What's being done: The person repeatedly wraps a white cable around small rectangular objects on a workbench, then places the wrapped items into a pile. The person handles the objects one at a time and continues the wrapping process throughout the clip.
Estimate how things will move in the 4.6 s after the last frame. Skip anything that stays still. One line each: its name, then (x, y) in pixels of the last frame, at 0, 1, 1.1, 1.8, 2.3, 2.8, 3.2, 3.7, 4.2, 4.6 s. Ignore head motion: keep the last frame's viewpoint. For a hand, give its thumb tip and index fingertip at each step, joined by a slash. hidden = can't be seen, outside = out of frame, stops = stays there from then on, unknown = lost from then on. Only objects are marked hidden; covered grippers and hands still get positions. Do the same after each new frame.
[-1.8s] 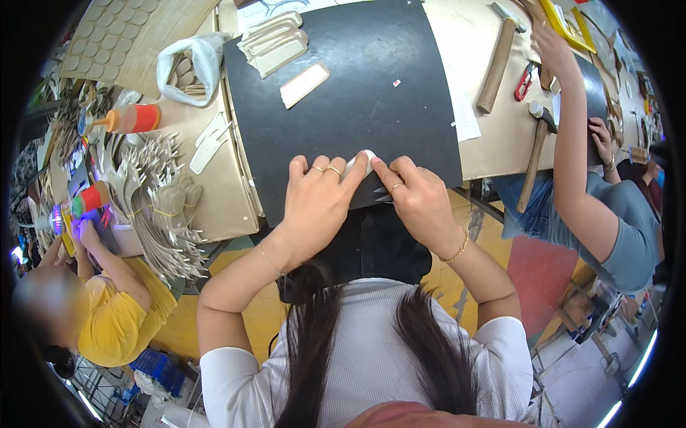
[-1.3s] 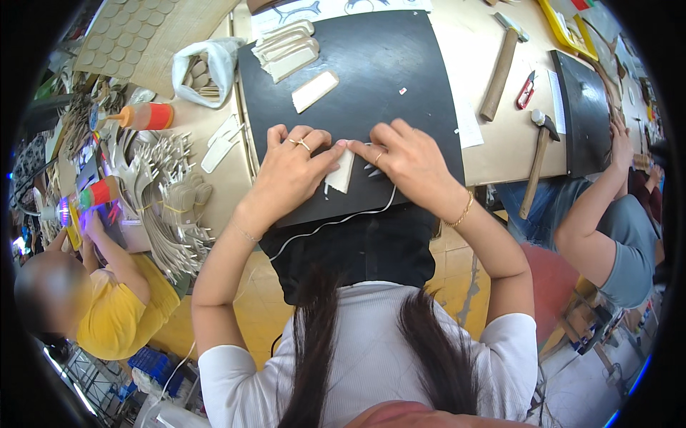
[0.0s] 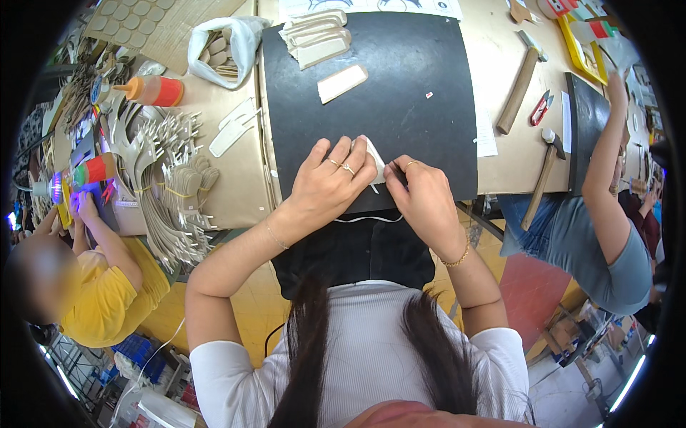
cream rectangular leather tab: (372, 162) (376, 164) (372, 160) (354, 148) (352, 155) (343, 182) (317, 160) (240, 128) stops
cream rectangular leather tab: (342, 82) (342, 82) (342, 82) (342, 82) (342, 82) (342, 82) (342, 82) (342, 82) (342, 82) (363, 111)
long white cord: (370, 218) (387, 207) (384, 206) (388, 188) (379, 212) (345, 220) (364, 211) (391, 188) (390, 189) (416, 188)
purple thread snips: (398, 173) (403, 181) (403, 185) (412, 170) (394, 175) (387, 180) (404, 167) (427, 128) (432, 157) (500, 162)
left hand: (357, 171)/(364, 155) (368, 170)/(370, 147) (374, 167)/(369, 145) (359, 143)/(338, 122) (360, 152)/(337, 146) (354, 178)/(337, 174) (310, 152)/(295, 150) (402, 178)/(397, 164) (402, 165)/(398, 162) (362, 144)/(357, 113)
right hand: (387, 172)/(393, 171) (388, 180)/(396, 188) (389, 184)/(398, 191) (398, 179)/(412, 162) (385, 178)/(395, 163) (380, 180)/(387, 169) (390, 164)/(396, 151) (410, 112)/(416, 95) (403, 145)/(394, 146) (475, 138)/(463, 129)

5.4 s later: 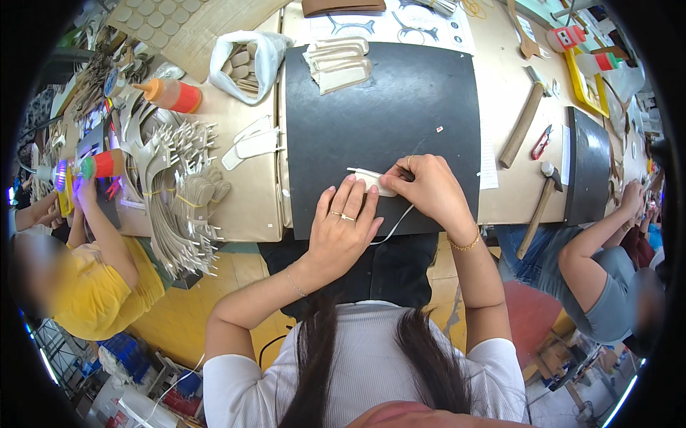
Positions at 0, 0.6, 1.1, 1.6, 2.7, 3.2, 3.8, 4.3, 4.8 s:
cream rectangular leather tab: (372, 183) (374, 184) (378, 183) (379, 186) (378, 198) (375, 189) (381, 190) (378, 188) (374, 185)
long white cord: (398, 224) (399, 225) (400, 226) (396, 228) (369, 254) (371, 231) (369, 229) (363, 234) (360, 238)
purple thread snips: (405, 177) (405, 178) (426, 186) (418, 190) (400, 225) (398, 179) (404, 179) (387, 206) (379, 208)
left hand: (376, 220)/(374, 189) (376, 221)/(374, 189) (378, 216)/(377, 183) (373, 205)/(388, 178) (363, 194)/(389, 181) (356, 190)/(363, 169) (365, 194)/(367, 169) stops
right hand: (385, 178)/(392, 175) (386, 179)/(394, 177) (404, 181)/(416, 185) (408, 188)/(412, 182) (407, 216)/(400, 189) (393, 176)/(386, 154) (390, 172)/(390, 161) (396, 202)/(382, 180) (385, 200)/(384, 181)

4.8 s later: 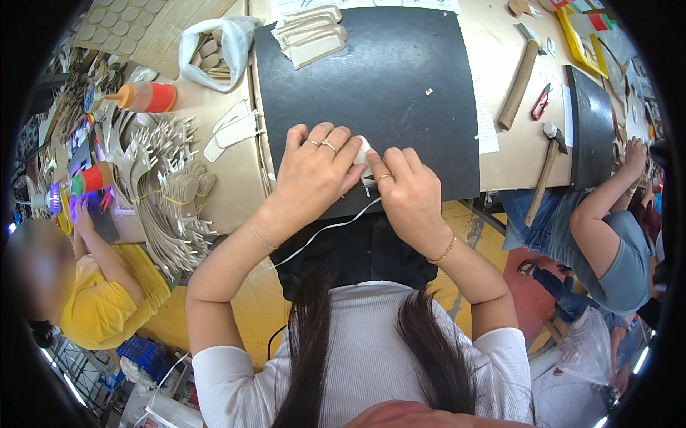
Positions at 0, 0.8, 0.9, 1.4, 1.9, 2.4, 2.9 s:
cream rectangular leather tab: (363, 158) (361, 154) (361, 154) (356, 152) (347, 155) (328, 176) (321, 173)
long white cord: (356, 216) (365, 237) (360, 224) (361, 227) (365, 225) (356, 221) (347, 214)
purple thread snips: (372, 182) (390, 199) (391, 200) (385, 199) (400, 188) (400, 201) (399, 185)
left hand: (356, 165)/(357, 138) (344, 159)/(350, 134) (344, 160)/(349, 134) (366, 156)/(341, 131) (349, 164)/(338, 135) (338, 180)/(334, 167) (321, 176)/(318, 165)
right hand: (379, 173)/(375, 153) (394, 190)/(385, 169) (393, 191)/(386, 170) (392, 190)/(382, 169) (396, 182)/(390, 164) (383, 200)/(389, 176) (386, 180)/(390, 160)

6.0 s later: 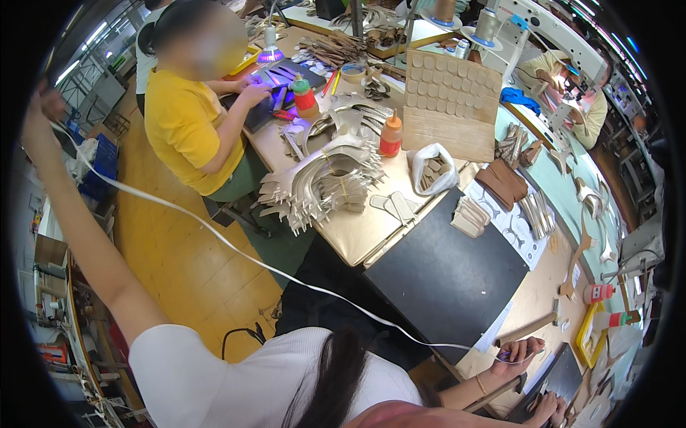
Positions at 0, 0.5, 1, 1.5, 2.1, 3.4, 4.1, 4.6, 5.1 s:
cream rectangular leather tab: (465, 226) (465, 226) (465, 226) (465, 226) (461, 226) (425, 288) (429, 289) (430, 286) (433, 294)
long white cord: (311, 287) (338, 294) (328, 287) (412, 325) (437, 344) (428, 330) (433, 333) (430, 334) (438, 302)
purple thread snips: (505, 355) (537, 342) (535, 351) (515, 367) (501, 366) (445, 299) (453, 313) (447, 312) (431, 319)
right hand: (541, 348)/(541, 341) (570, 334)/(570, 326) (567, 342)/(567, 332) (540, 363)/(534, 357) (511, 363)/(502, 357) (438, 287)/(432, 296) (445, 296)/(442, 309) (441, 298)/(441, 309) (433, 317)/(441, 301)

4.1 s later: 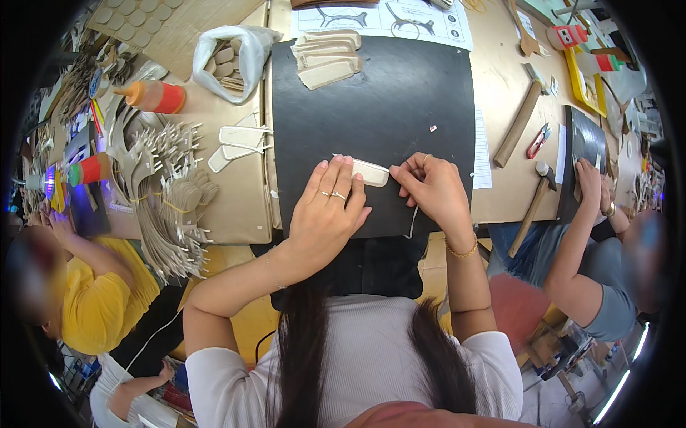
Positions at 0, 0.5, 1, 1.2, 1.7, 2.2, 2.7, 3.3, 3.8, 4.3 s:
cream rectangular leather tab: (367, 172) (364, 171) (377, 176) (378, 177) (372, 190) (389, 186) (384, 183) stops
long white cord: (414, 218) (412, 221) (389, 180) (388, 179) (383, 168) (410, 222) (389, 185) (387, 179) (391, 184) (410, 203)
purple thread snips: (418, 175) (410, 177) (399, 206) (397, 206) (406, 192) (415, 179) (396, 199) (395, 204) (403, 220) (422, 228)
left hand: (361, 210)/(357, 178) (353, 194)/(372, 167) (357, 194)/(378, 167) (357, 193)/(378, 168) (358, 179)/(378, 163) (365, 188)/(377, 166) (370, 184)/(377, 165) (365, 184)/(376, 160) (366, 188)/(376, 160) (371, 187)/(371, 159)
right hand: (391, 166)/(401, 179) (389, 169)/(401, 178) (399, 199)/(391, 178) (400, 199)/(391, 179) (403, 192)/(388, 167) (396, 172)/(397, 157) (397, 200)/(388, 173) (400, 203)/(389, 178) (407, 214)/(400, 189) (419, 223)/(420, 201)

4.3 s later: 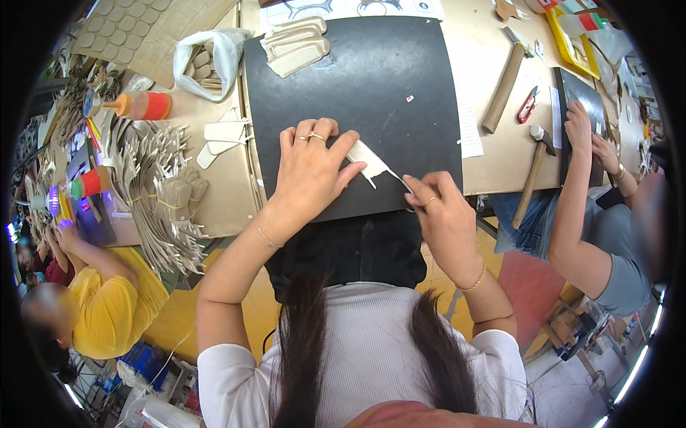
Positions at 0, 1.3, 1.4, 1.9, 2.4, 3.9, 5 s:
cream rectangular leather tab: (367, 158) (302, 157) (243, 145) (216, 146) stops
cream rectangular leather tab: (296, 60) (296, 60) (296, 60) (296, 60) (307, 82) (341, 152) (348, 154)
long white cord: (399, 179) (407, 196) (407, 189) (404, 177) (406, 189) (383, 194) (392, 204)
purple thread snips: (413, 203) (416, 153) (421, 128) (435, 142) (414, 148) hidden (399, 157)
left hand: (357, 167)/(353, 138) (297, 161)/(287, 151) (243, 138)/(231, 133) (295, 78)/(279, 53) (305, 83)/(296, 71) (353, 194)/(352, 162) (353, 178)/(359, 148)
right hand: (410, 198)/(407, 175) (405, 151)/(411, 135) (408, 125)/(414, 112) (401, 137)/(412, 116) (388, 146)/(394, 144) (349, 139)/(353, 149) (376, 152)/(390, 161)

